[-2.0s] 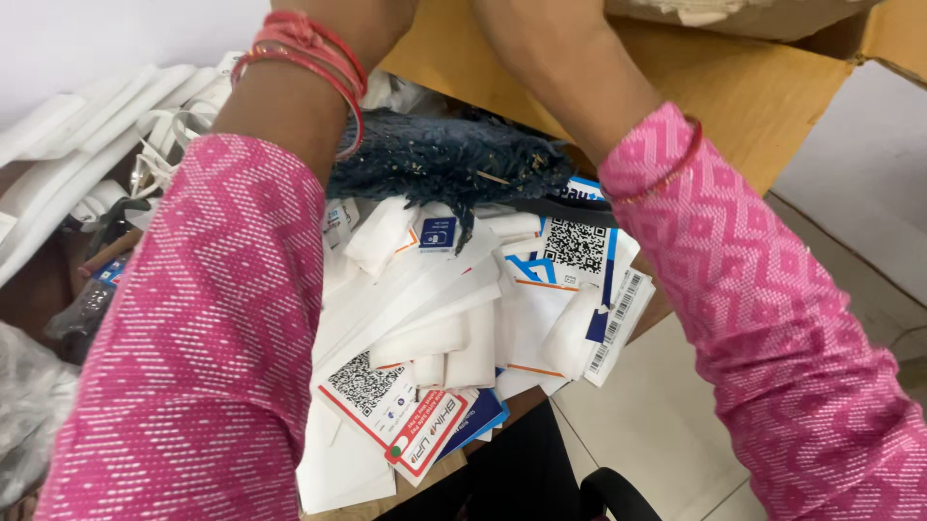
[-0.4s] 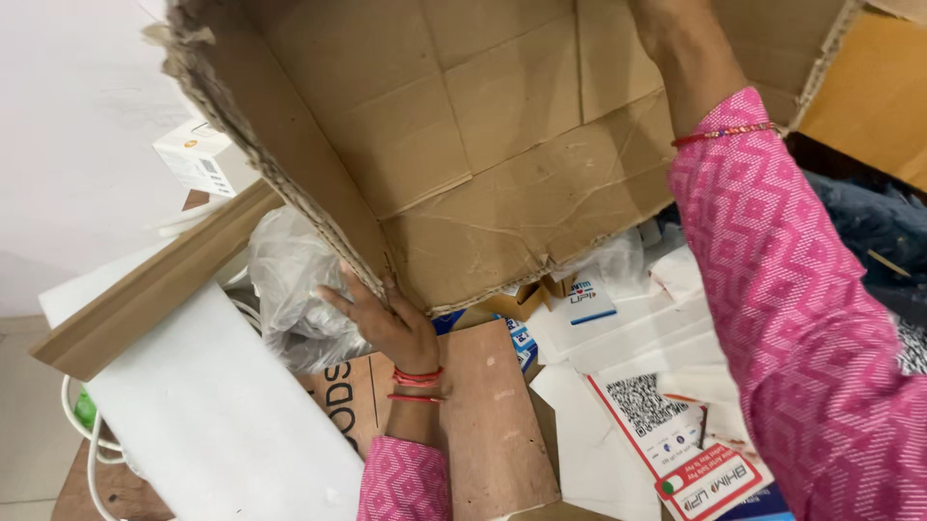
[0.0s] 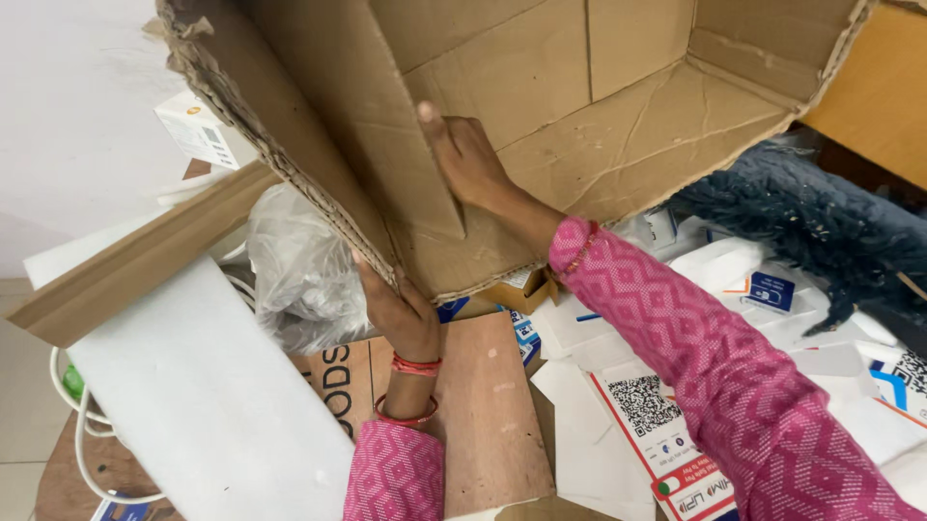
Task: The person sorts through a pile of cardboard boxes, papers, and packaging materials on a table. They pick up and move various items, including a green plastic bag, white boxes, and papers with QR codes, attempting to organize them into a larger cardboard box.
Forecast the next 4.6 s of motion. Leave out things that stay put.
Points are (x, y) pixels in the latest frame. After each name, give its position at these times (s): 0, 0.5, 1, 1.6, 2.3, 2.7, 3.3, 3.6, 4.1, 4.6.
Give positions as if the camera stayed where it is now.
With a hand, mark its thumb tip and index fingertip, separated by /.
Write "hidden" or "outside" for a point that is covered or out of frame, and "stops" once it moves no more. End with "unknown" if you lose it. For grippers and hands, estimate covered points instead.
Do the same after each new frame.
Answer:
large open cardboard box: (507, 109) (526, 103) (552, 111) (637, 90) (582, 110) (749, 94) outside outside outside hidden
left hand: (399, 270)/(356, 249) (409, 266)/(363, 242) (442, 268)/(443, 232) (434, 266)/(434, 249) (426, 291)/(415, 265) (549, 261)/(483, 196) outside outside (781, 244)/(776, 178) (403, 194)/(349, 136)
right hand: (423, 109)/(430, 117) (453, 324)/(446, 243) (445, 224)/(455, 207) (508, 110)/(566, 83) (470, 127)/(486, 102) unknown

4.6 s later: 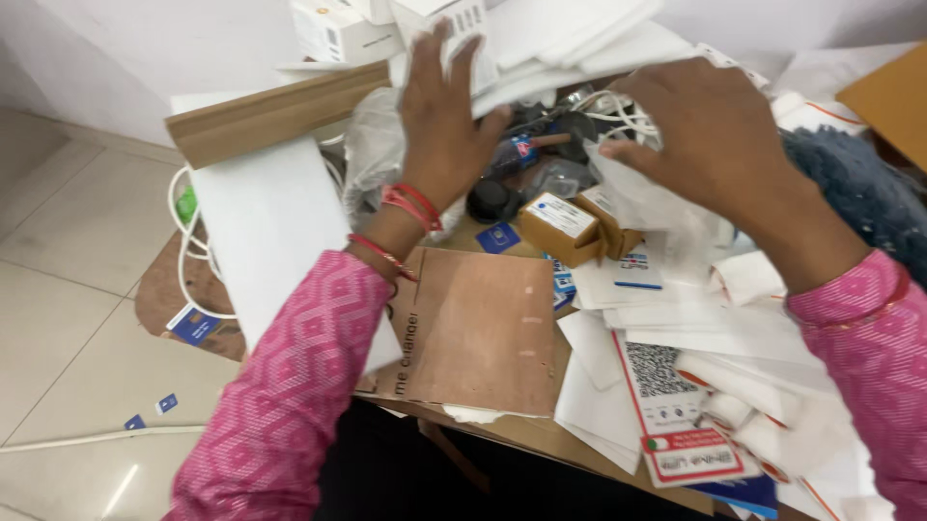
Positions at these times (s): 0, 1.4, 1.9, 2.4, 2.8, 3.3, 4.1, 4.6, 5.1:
long white foam sheet: (275, 232) (355, 248) (420, 228) (397, 222) (381, 202) (322, 192) (367, 190) (310, 174) (311, 170)
brown cardboard strips: (282, 116) hidden (657, 11) (625, 122) stops
green plastic bag: (187, 205) (187, 205) (355, 90) (348, 88) (327, 99) (413, 79) (542, 49) outside outside
white cable: (193, 253) (193, 253) (378, 162) (366, 170) (343, 196) (386, 164) (449, 116) (399, 46) (452, 51)
filled clear plastic bag: (380, 159) (380, 159) (380, 159) (380, 159) (380, 159) (380, 159) (380, 159) (380, 159) (457, 147)
left hand: (500, 115)/(470, 40) (334, 111)/(305, 87) (502, 157)/(498, 127) (486, 152)/(488, 136) (474, 189)/(469, 163) (350, 223)/(349, 171) (367, 234)/(351, 193) (343, 163)/(330, 148) (328, 171)/(304, 150)

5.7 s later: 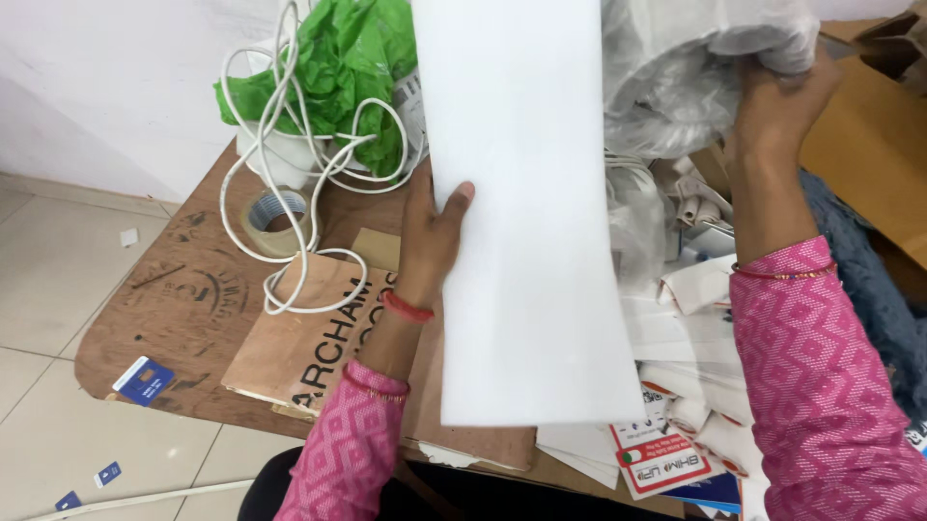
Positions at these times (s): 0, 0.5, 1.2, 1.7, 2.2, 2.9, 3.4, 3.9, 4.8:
long white foam sheet: (521, 203) (647, 187) (665, 206) stops
green plastic bag: (333, 72) (333, 72) (333, 72) (333, 72) (357, 99) (387, 132) (469, 169) (572, 169) (860, 167)
white cable: (297, 159) (297, 159) (297, 159) (297, 159) (315, 192) (332, 224) (372, 226) (473, 202) (657, 158)
filled clear plastic bag: (695, 72) (793, 84) (720, 120) (724, 133) (724, 133) (724, 133) (724, 133) (724, 133) hidden
left hand: (469, 188)/(449, 148) (598, 146)/(579, 103) (529, 200)/(520, 155) (263, 187)/(209, 180) (275, 212)/(248, 199) (260, 225)/(237, 202) (295, 208)/(280, 195) (516, 220)/(481, 167) (519, 235)/(508, 203)
right hand: (747, 52)/(759, 31) (818, 106)/(859, 81) (744, 180)/(763, 162) (459, 117)/(457, 46) unknown

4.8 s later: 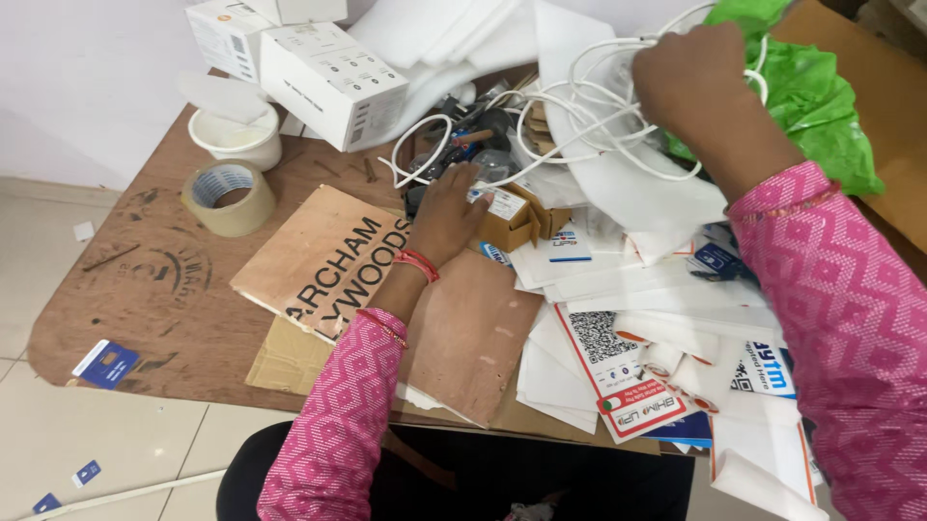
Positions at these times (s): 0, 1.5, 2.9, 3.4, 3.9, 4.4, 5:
green plastic bag: (789, 101) (700, 116) stops
white cable: (616, 116) (608, 145) stops
roll of packing tape: (227, 198) (388, 117) (612, 111) stops
white printed product box: (333, 84) (333, 84) (314, 104) (394, 93) stops
small white foam pieces: hidden (222, 151) (222, 151) (241, 135) (257, 121) (302, 112) (313, 130)
left hand: (483, 196)/(471, 166) (297, 207)/(269, 177) (165, 253)/(101, 240) (238, 205)/(190, 188) (276, 217)/(251, 198) (282, 225)/(260, 203) (278, 231)/(256, 204)
right hand: (645, 106)/(648, 93) (423, 135)/(423, 115) (292, 192)/(260, 153) (225, 178)/(214, 154) (260, 171)/(251, 163) (335, 149)/(322, 145) (328, 178)/(328, 172)

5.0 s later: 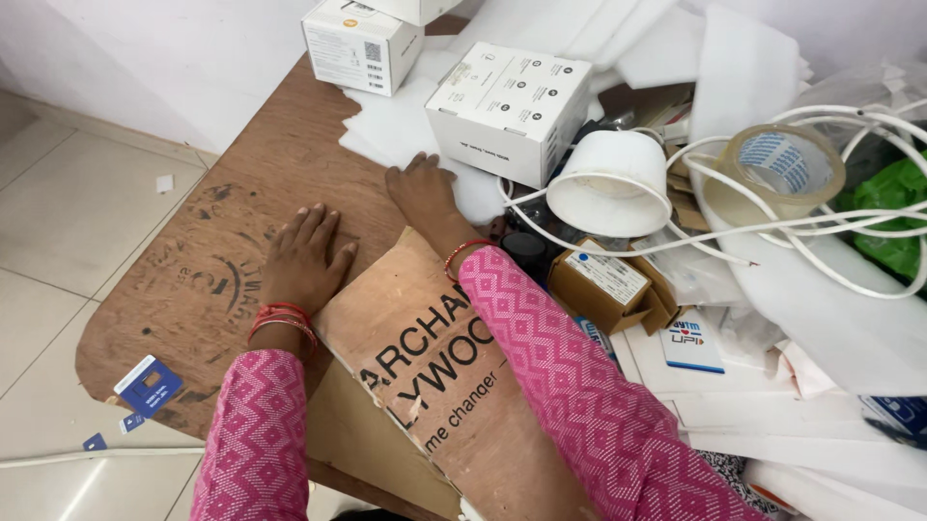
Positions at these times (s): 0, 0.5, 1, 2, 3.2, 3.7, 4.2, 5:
small white foam pieces: (406, 133) (417, 151) stops
printed plywood piece: (456, 384) (456, 384) (456, 384) (473, 385) (490, 407) (513, 391) (660, 245) (831, 143)
blue SIM card holder: (148, 385) (148, 385) (148, 385) (148, 385) (334, 290) (336, 318) stops
left hand: (352, 245)/(333, 209) (349, 250)/(329, 213) (348, 254)/(325, 216) (334, 228)/(345, 197) (322, 228)/(341, 225) (308, 221)/(334, 224) (507, 221)/(469, 172) (554, 281)/(551, 255)
right hand: (410, 186)/(411, 179) (388, 225)/(401, 197) (394, 225)/(404, 206) (409, 233)/(409, 215) (407, 349)/(390, 296) (442, 368)/(416, 313) (705, 124)/(692, 102) (860, 119)/outside

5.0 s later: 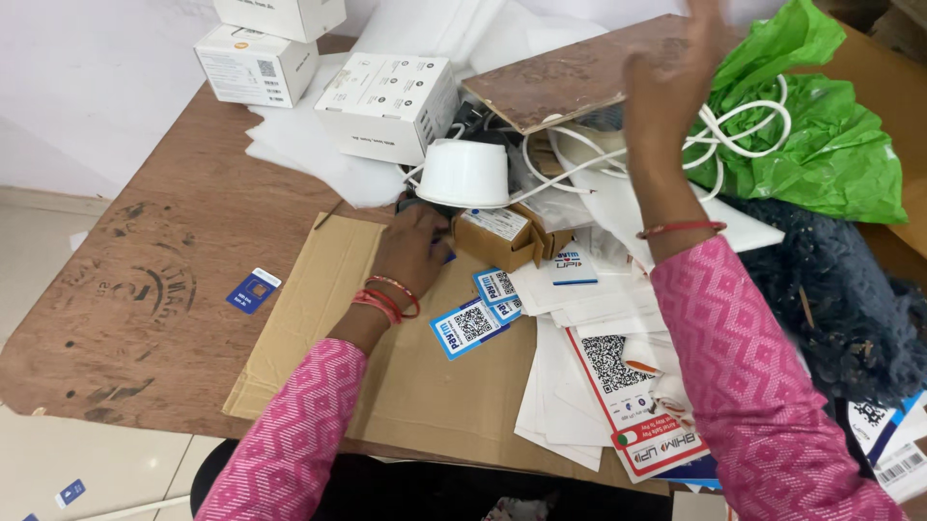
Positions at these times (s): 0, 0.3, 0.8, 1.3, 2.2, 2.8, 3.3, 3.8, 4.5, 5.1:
flat cardboard sheet: (420, 347) (420, 347) (379, 349) (380, 344) (404, 291) (472, 163) (531, 52) stops
blue SIM card holder: (253, 289) (239, 290) (264, 282) (271, 281) (262, 282) (280, 275) (295, 248) (345, 234) (349, 239) (338, 229)
round black plastic part: (404, 225) (404, 225) (404, 225) (404, 225) (404, 225) (404, 225) (404, 225) (404, 225) (427, 241) (649, 112)
left hand: (447, 239)/(441, 218) (334, 252)/(307, 227) (283, 290)/(256, 265) (277, 290)/(261, 281) (280, 292)/(261, 283) (289, 281)/(266, 257) (329, 261)/(302, 248) (382, 244)/(379, 223) (395, 241)/(390, 234) (414, 222)/(364, 189)
right hand: (626, 69)/(659, 19) (389, 396)/(364, 336) (367, 450)/(328, 383) (358, 358)/(373, 348) (386, 237)/(406, 242) unknown

